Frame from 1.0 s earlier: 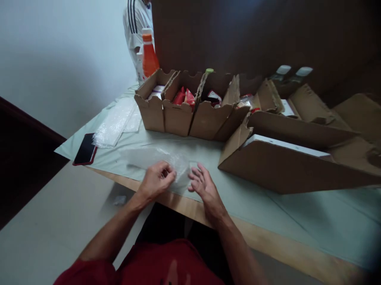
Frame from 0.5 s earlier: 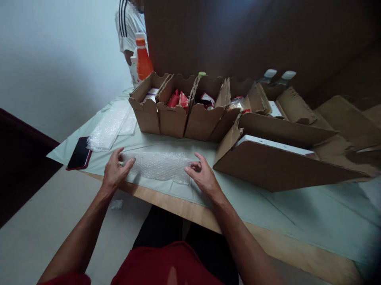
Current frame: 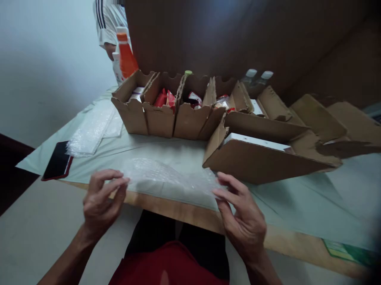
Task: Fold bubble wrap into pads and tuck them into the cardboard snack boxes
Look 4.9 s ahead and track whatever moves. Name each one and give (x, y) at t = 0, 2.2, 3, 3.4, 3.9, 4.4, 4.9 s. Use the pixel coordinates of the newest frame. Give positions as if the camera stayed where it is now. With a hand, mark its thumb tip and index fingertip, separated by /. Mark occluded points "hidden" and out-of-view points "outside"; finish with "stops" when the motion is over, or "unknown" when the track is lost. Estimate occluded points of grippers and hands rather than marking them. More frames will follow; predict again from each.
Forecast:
clear bubble wrap sheet: (170, 179) (146, 174) (106, 143) (112, 141) (110, 141) (110, 141) (113, 141)
clear bubble wrap sheet: (90, 131) (90, 131) (90, 131) (90, 131) (90, 131) (93, 121) (77, 127)
left hand: (125, 181)/(130, 178) (127, 188)/(130, 173) (93, 155)/(94, 148) (88, 146)/(93, 145) (95, 144)/(93, 141) (97, 139)/(95, 136) (68, 124)/(72, 129)
right hand: (217, 193)/(208, 188) (177, 174)/(169, 166) (110, 140)/(109, 136) (116, 144)/(116, 141) (114, 144)/(116, 142) (115, 144)/(115, 141) (113, 137)/(113, 133)

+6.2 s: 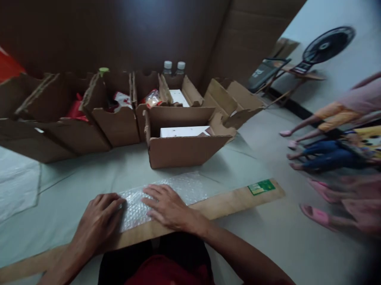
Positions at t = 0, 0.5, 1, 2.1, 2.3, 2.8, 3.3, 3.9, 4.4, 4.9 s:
clear bubble wrap sheet: (158, 199) (149, 205) (132, 207) (110, 188) (108, 197) (104, 198) (110, 200) (116, 231) (194, 163) (164, 130)
right hand: (149, 209)/(144, 199) (190, 182)/(189, 181) (156, 249)/(142, 229) (139, 208)/(128, 208) (134, 212)/(127, 214) (129, 215)/(123, 214) (128, 215)/(119, 209) (133, 229)/(134, 199) (207, 170)/(207, 153) (164, 117)/(170, 121)

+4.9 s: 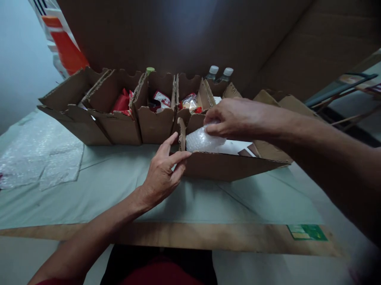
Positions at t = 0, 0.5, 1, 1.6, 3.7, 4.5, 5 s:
clear bubble wrap sheet: (204, 140) (192, 140) (191, 153) (191, 153) hidden hidden hidden
cardboard box with white carton: (226, 154) (223, 155) (227, 155) (211, 160) (250, 156) (246, 125) (246, 125)
cardboard box with white carton: (221, 92) (221, 92) (221, 92) (221, 92) (221, 92) (221, 116) (254, 200)
left hand: (183, 158)/(192, 154) (185, 158)/(193, 154) (183, 168)/(180, 140) (197, 190)/(185, 163) (303, 275)/(290, 209) (242, 228)/(245, 205) (190, 214)/(181, 181)
right hand: (206, 127)/(212, 132) (191, 141)/(191, 140) (214, 142)/(208, 137) (243, 187)/(243, 176) (343, 160)/(291, 150) (229, 132)/(226, 116) (333, 274)/(318, 261)

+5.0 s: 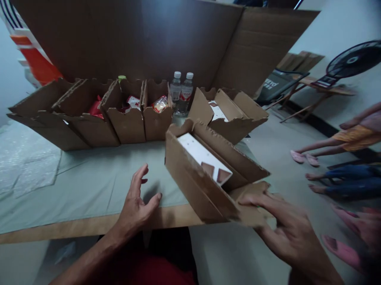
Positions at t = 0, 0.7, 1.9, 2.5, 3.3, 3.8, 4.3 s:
clear bubble wrap sheet: (39, 169) (39, 169) (39, 169) (52, 177) (63, 196) (14, 155) (37, 155)
cardboard box with white carton: (208, 173) (154, 168) (156, 138) stops
left hand: (158, 192)/(149, 166) (129, 189)/(120, 179) (93, 177)/(90, 162) (60, 196)/(65, 196) (6, 211)/(38, 199) outside outside/(0, 145)
right hand: (250, 208)/(238, 201) (210, 148)/(209, 144) (181, 173)/(184, 165) (154, 198)/(149, 191) (70, 206)/(48, 206) (88, 196)/(75, 194) (90, 195)/(81, 195)

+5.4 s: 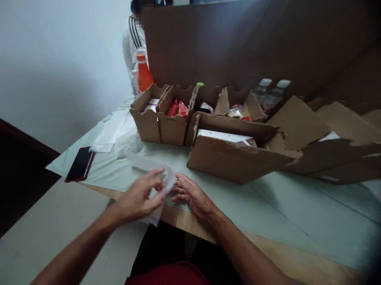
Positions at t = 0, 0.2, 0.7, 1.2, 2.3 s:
clear bubble wrap sheet: (156, 184) (188, 221) (185, 220) (174, 210) (175, 194)
cardboard box with white carton: (235, 152) (235, 152) (235, 152) (225, 153) (290, 172)
left hand: (164, 191)/(162, 195) (199, 227)/(196, 220) (179, 185)/(177, 176) (196, 163)/(193, 146) (192, 188)/(199, 177)
right hand: (176, 176)/(168, 174) (189, 189)/(186, 184) (188, 189)/(186, 196) (256, 175)/(260, 167) (306, 215)/(310, 207)

